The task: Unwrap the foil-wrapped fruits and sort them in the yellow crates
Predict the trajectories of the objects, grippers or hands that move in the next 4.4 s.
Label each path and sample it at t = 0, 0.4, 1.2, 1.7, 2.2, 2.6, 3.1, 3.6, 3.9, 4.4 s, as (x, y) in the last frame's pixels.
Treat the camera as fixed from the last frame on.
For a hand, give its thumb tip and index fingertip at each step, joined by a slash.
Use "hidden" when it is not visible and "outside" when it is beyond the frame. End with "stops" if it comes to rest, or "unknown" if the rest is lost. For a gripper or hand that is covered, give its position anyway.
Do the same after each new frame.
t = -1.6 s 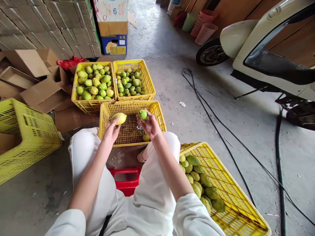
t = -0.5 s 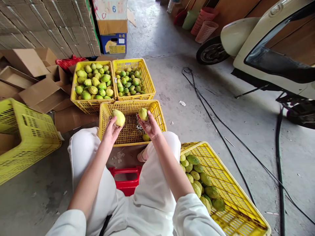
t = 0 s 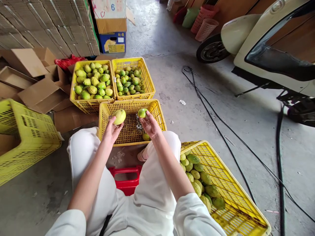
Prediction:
right hand: (145, 111)/(146, 111) (145, 111)/(144, 111) (146, 112)/(147, 111) (151, 110)/(152, 110) (147, 111)/(145, 113) (147, 111)/(145, 112) (150, 109)/(147, 113) (146, 111)/(147, 112) stops

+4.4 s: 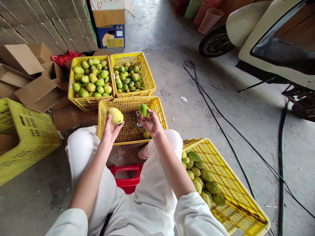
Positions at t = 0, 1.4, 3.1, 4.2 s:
pale yellow mango: (116, 116) (119, 116) (106, 120) hidden
left hand: (111, 112)/(113, 113) (118, 115)/(115, 111) (103, 119)/(102, 119) (87, 96)/(91, 97)

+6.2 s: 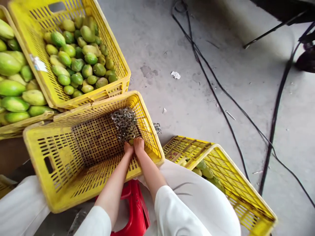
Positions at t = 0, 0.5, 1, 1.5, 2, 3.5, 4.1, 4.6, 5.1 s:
large green mango: (131, 141) (110, 153) (28, 199) (1, 191) (5, 182) (28, 172) (29, 176) outside outside
small yellow-green mango: hidden hidden (82, 173) (67, 193) (69, 179) (61, 185) (55, 189) (62, 184) (66, 181)
right hand: (132, 140)/(134, 140) (130, 140)/(133, 137) (76, 180)/(85, 147) (60, 212)/(87, 161) (61, 203)/(93, 156) (53, 209)/(84, 159) (49, 216)/(83, 164) (53, 200)/(73, 154) (55, 205)/(90, 158)

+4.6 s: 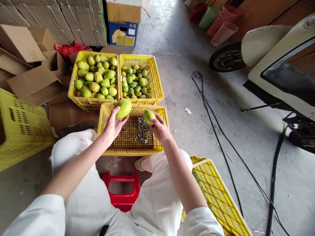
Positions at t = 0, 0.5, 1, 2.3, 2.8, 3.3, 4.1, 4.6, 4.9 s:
large green mango: (123, 109) (123, 109) (124, 111) (129, 112) stops
left hand: (119, 107)/(120, 106) (120, 107)/(118, 106) (122, 106)/(122, 108) (130, 111)/(127, 107) (130, 110)/(125, 109) (129, 111)/(127, 109) (125, 108)/(122, 108) (126, 109)/(125, 108) (127, 110)/(127, 110)
right hand: (149, 118)/(150, 112) (150, 119)/(154, 116) (149, 118)/(150, 114) (151, 118)/(154, 116) (153, 117)/(154, 115) (152, 118)/(156, 116) (153, 116)/(152, 115) (151, 118)/(152, 114) (152, 118)/(154, 117)

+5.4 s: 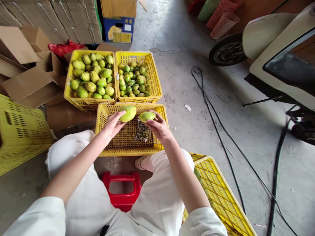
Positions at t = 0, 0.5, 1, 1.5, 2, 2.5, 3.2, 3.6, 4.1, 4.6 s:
left hand: (125, 111)/(123, 110) (127, 112)/(124, 111) (124, 110)/(124, 110) (122, 109)/(122, 110) (124, 110)/(121, 111) (123, 109)/(122, 109) (119, 110)/(123, 111) (121, 105)/(120, 106) (125, 112)/(125, 110) (131, 115)/(130, 114)

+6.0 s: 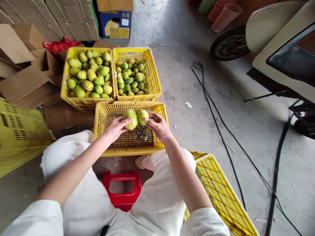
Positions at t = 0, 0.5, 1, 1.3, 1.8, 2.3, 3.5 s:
left hand: (133, 118)/(131, 118) (132, 118)/(127, 116) (130, 118)/(126, 112) (132, 120)/(125, 114) (131, 119)/(128, 114) (130, 118)/(127, 115) (132, 118)/(130, 116)

